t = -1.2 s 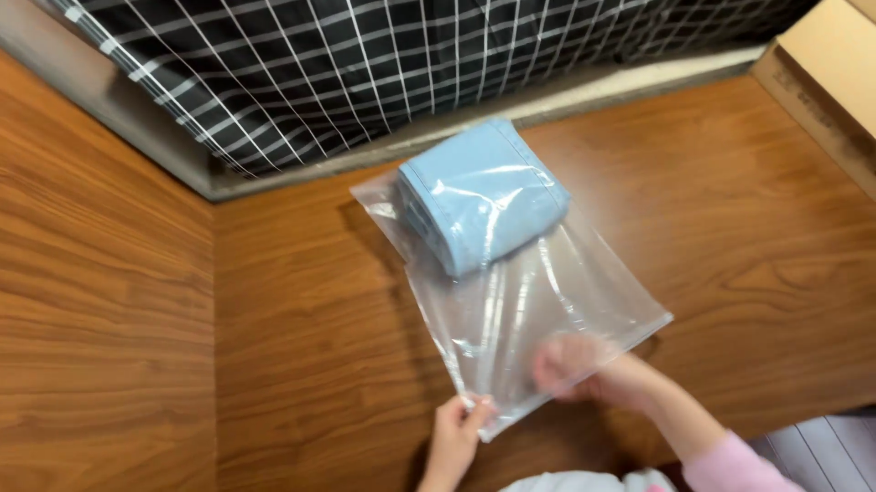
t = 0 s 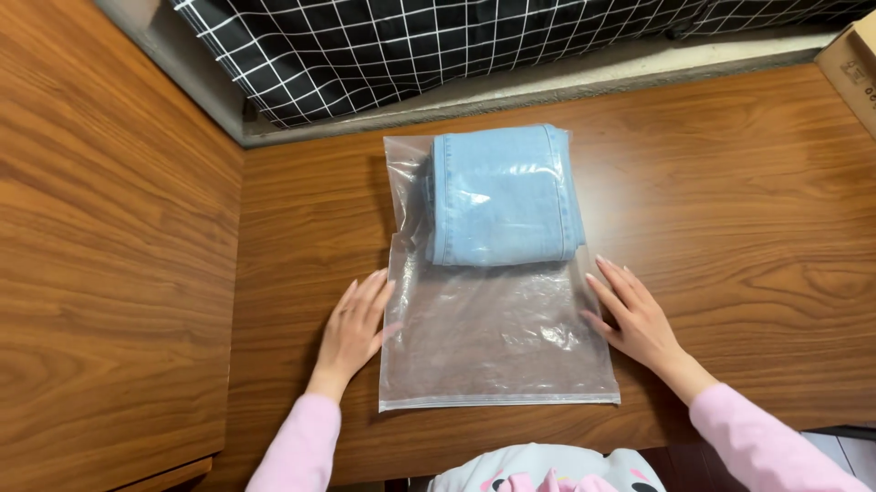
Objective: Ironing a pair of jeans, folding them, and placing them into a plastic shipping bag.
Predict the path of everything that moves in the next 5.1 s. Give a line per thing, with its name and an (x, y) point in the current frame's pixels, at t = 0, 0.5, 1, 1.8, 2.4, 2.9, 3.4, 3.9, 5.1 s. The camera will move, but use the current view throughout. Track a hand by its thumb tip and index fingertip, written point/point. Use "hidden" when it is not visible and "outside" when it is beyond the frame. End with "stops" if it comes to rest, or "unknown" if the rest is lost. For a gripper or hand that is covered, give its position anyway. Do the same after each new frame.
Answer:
clear plastic bag with folded blue jeans: (495, 271) (495, 284) (504, 316) (489, 312) (497, 315) (482, 248) (493, 313) stops
left hand: (400, 320)/(396, 283) (386, 327)/(407, 316) (386, 363)/(393, 373) (489, 340)/(476, 296) (405, 283)/(373, 263) (374, 262)/(355, 233) (385, 363)/(389, 360) (396, 398)/(405, 410) (570, 208)/(571, 212)
right hand: (584, 309)/(584, 274) (603, 353)/(568, 326) (616, 343)/(602, 351) (517, 324)/(528, 280) (547, 293)/(601, 248) (560, 266)/(593, 171) (610, 340)/(584, 301) (395, 242)/(401, 231) (620, 363)/(609, 362)

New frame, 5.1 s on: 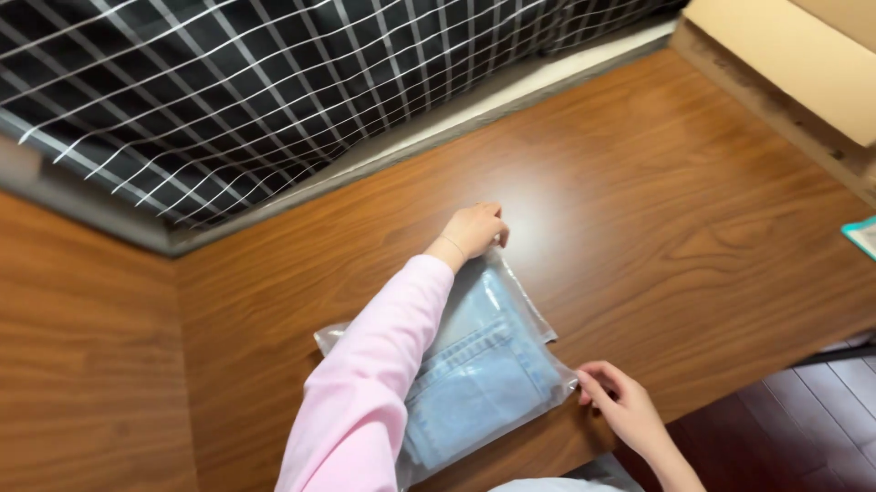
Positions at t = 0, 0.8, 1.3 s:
left hand: (495, 241)/(497, 245) (490, 229)/(498, 221) (324, 409)/(339, 415)
right hand: (582, 379)/(574, 379) (594, 401)/(584, 369) (541, 318)/(539, 315)

